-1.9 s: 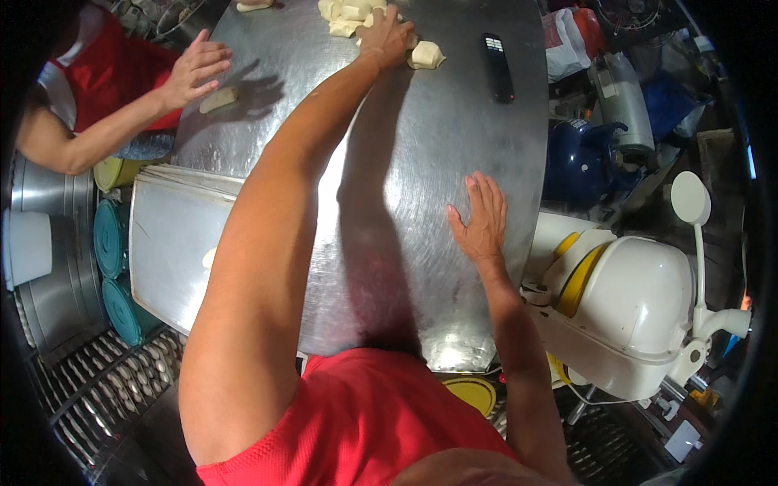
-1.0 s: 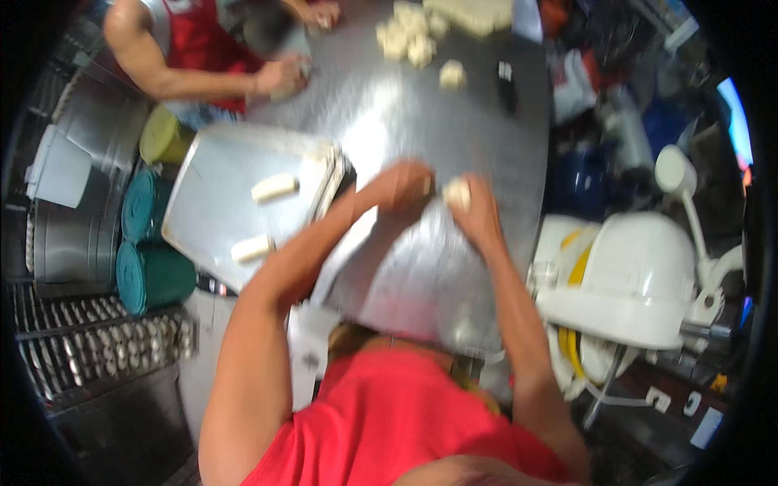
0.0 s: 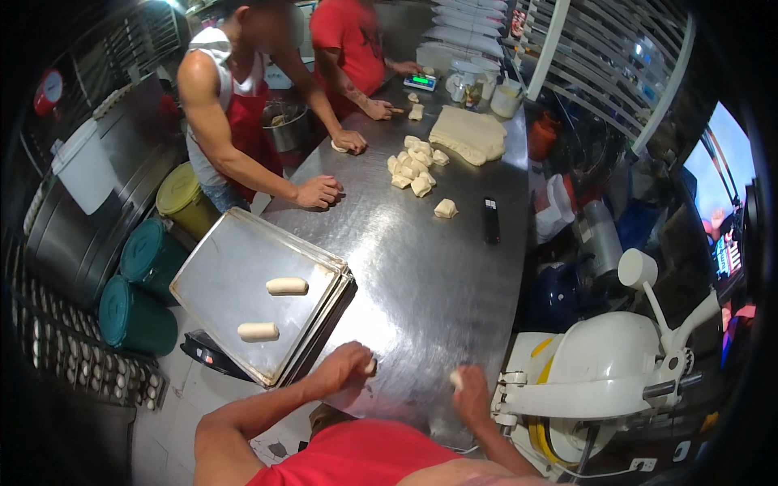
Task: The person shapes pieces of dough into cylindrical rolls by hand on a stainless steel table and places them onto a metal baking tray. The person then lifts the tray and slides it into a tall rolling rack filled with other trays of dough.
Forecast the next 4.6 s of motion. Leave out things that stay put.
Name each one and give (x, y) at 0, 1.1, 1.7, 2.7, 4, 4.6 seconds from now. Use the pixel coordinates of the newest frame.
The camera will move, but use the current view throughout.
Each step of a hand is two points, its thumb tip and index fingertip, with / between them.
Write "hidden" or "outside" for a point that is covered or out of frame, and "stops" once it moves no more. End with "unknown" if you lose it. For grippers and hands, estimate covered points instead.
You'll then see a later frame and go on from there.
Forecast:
pale dough piece: (368, 364) (389, 356) (355, 371) hidden (357, 374) (377, 356)
pale dough piece: (457, 379) (435, 363) (451, 391) hidden (440, 375) (442, 374)
left hand: (366, 371)/(370, 353) (396, 360)/(387, 327) (390, 353)/(392, 330) (395, 368)/(396, 340) (389, 364)/(376, 353) (388, 364)/(377, 352)
right hand: (454, 392)/(459, 367) (424, 365)/(439, 335) (437, 356)/(455, 336) (419, 370)/(436, 345) (429, 370)/(442, 368) (428, 365)/(443, 367)

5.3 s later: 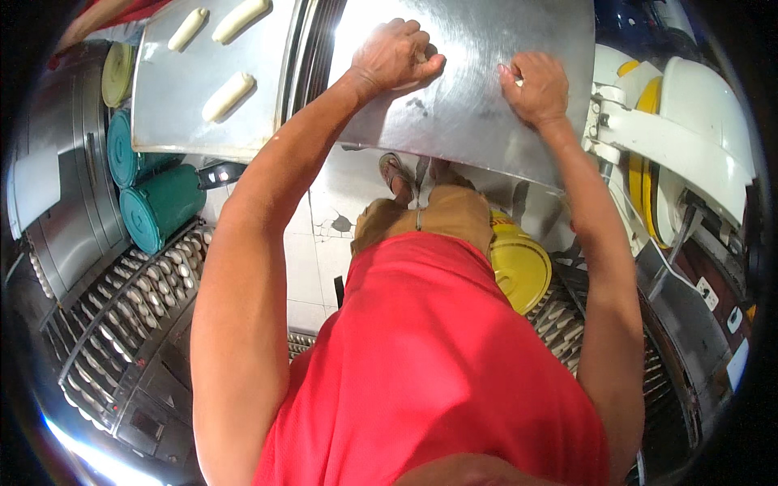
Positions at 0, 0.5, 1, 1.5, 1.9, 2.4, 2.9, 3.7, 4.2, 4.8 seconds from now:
pale dough piece: (419, 57) (429, 67) (436, 80) (431, 114) (415, 81) (446, 42) (447, 34) (444, 74) (140, 95) (147, 99)
pale dough piece: (519, 81) (523, 86) (526, 101) (521, 134) (518, 105) (518, 66) (510, 54) (536, 70) (128, 45) (162, 40)
left hand: (445, 61)/(419, 48) (442, 68)/(427, 61) (448, 77)/(424, 66) (442, 135)/(428, 86) (463, 84)/(433, 35) (471, 12)/outside outside (436, 87)/(444, 67) (141, 108)/(132, 92) (154, 92)/(131, 82)
right hand: (498, 69)/(519, 74) (503, 75)/(520, 80) (507, 91)/(522, 90) (501, 142)/(528, 103) (497, 105)/(525, 71) (499, 34)/(530, 12) (497, 14)/outside (546, 83)/(541, 62) (145, 35)/(137, 27) (208, 21)/(199, 11)

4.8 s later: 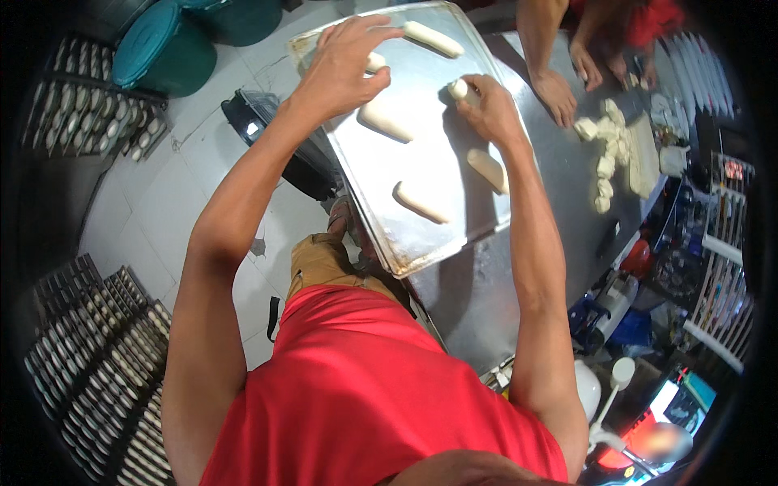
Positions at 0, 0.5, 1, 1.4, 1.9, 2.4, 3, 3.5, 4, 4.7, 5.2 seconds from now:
pale dough piece: (373, 61) (346, 58) (346, 58) (346, 58) (346, 58) (386, 38) (252, 61) (98, 393) outside outside outside
pale dough piece: (433, 39) (433, 39) (433, 39) (433, 39) (433, 39) (463, 36) (375, 16) (84, 359) outside outside outside
pale dough roll: (459, 90) (487, 298) (501, 273) (527, 239) (465, 97) (493, 99) (433, 107) (151, 401) outside outside outside
metal baking tray: (419, 136) (419, 136) (419, 136) (419, 136) (416, 133) (448, 113) (389, 145) (185, 420) outside outside outside
left hand: (382, 67)/(397, 32) (340, 152)/(344, 122) (376, 187)/(377, 149) (347, 209)/(326, 180) (369, 213)/(347, 183) (395, 156)/(387, 169) (302, 248)/(295, 223) (239, 473)/(198, 448) outside outside outside
right hand: (462, 101)/(467, 78) (467, 308)/(496, 292) (484, 282)/(516, 254) (526, 251)/(531, 234) (494, 115)/(510, 99) (538, 114)/(533, 116) (517, 115)/(507, 90) (178, 374)/(152, 329) (154, 439)/(162, 432) (197, 434)/(197, 428) (225, 452)/(225, 446)

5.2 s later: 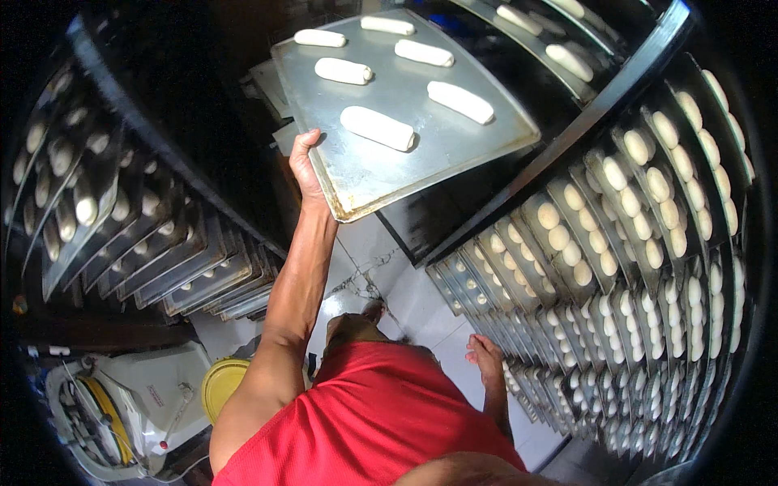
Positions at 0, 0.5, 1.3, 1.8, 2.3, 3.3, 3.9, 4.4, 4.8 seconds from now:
pale dough piece: (320, 38) (398, 24) hidden hidden hidden hidden hidden hidden hidden
pale dough piece: (387, 24) (493, 52) hidden hidden hidden hidden hidden hidden hidden
pale dough roll: (423, 52) (529, 89) hidden hidden hidden hidden hidden hidden hidden
metal baking tray: (391, 100) (464, 94) hidden hidden hidden hidden hidden hidden hidden
left hand: (312, 129)/(329, 112) (443, 113)/(413, 85) (499, 75)/(503, 80) (436, 372)/(446, 369) (440, 420)/(441, 411) (433, 476)/(436, 474) (508, 434)/(509, 428) (506, 414)/(504, 406) (533, 430)/(530, 426)
right hand: (471, 337)/(468, 335) (466, 317)/(468, 315) (438, 388)/(444, 391) (446, 425)/(448, 427) (388, 483)/(383, 480) (328, 461)/(324, 457) outside outside outside

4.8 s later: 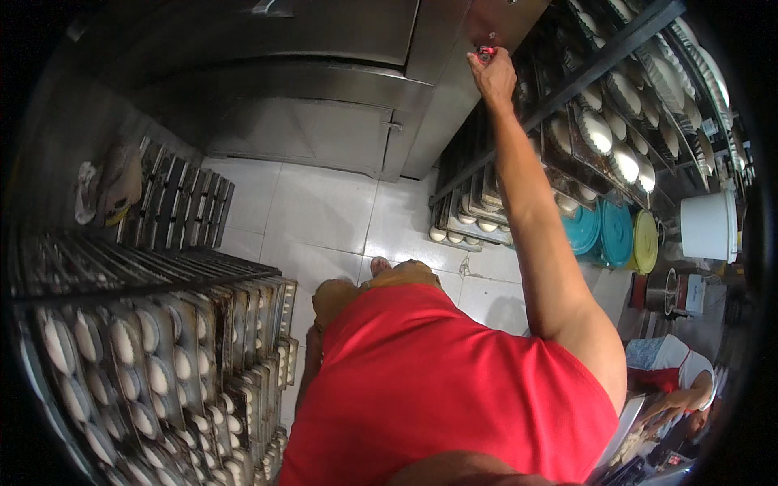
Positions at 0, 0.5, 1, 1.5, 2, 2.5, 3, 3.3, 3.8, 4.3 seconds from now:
red valve knob: (486, 52) (472, 36) (468, 34) (470, 51) (470, 51) (470, 51) (470, 51) hidden hidden hidden
left hand: (325, 323)/(323, 322) (298, 255)/(294, 253) (295, 253)/(290, 250) (293, 257)/(288, 254) (325, 253)/(321, 250) (425, 359)/(429, 349) (482, 436)/(484, 431) (506, 476)/(508, 474) (571, 479)/(575, 476) (606, 444)/(610, 450)
right hand: (467, 54)/(491, 50) (474, 58)/(502, 58) (475, 54)/(493, 61) (459, 90)/(486, 90) (404, 362)/(415, 364) (441, 434)/(443, 435) (392, 470)/(385, 469) outside outside (552, 482)/outside

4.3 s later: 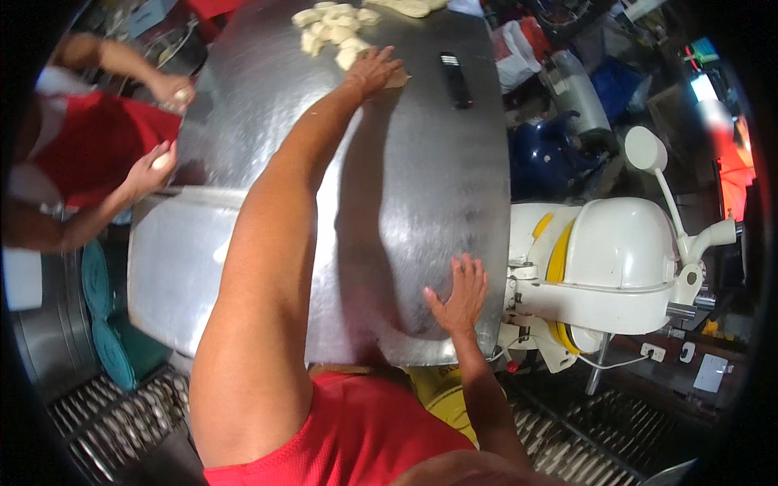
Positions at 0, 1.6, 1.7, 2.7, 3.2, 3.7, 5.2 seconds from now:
pale dough piece: (374, 75) (356, 256) (356, 273) (341, 313) (353, 292) (352, 302) (349, 312)
pale dough piece: (396, 79) (451, 251) (450, 265) (445, 300) (445, 306) hidden (442, 311)
left hand: (379, 85)/(401, 61) (387, 238)/(356, 205) (386, 256)/(358, 223) (361, 273)/(348, 247) (389, 277)/(381, 248) (385, 289)/(379, 259) (377, 268)/(363, 262)
right hand: (428, 290)/(456, 260) (407, 248)/(431, 210) (407, 260)/(430, 220) (431, 279)/(443, 249) (402, 269)/(412, 236) (409, 284)/(417, 253) (408, 273)/(424, 268)

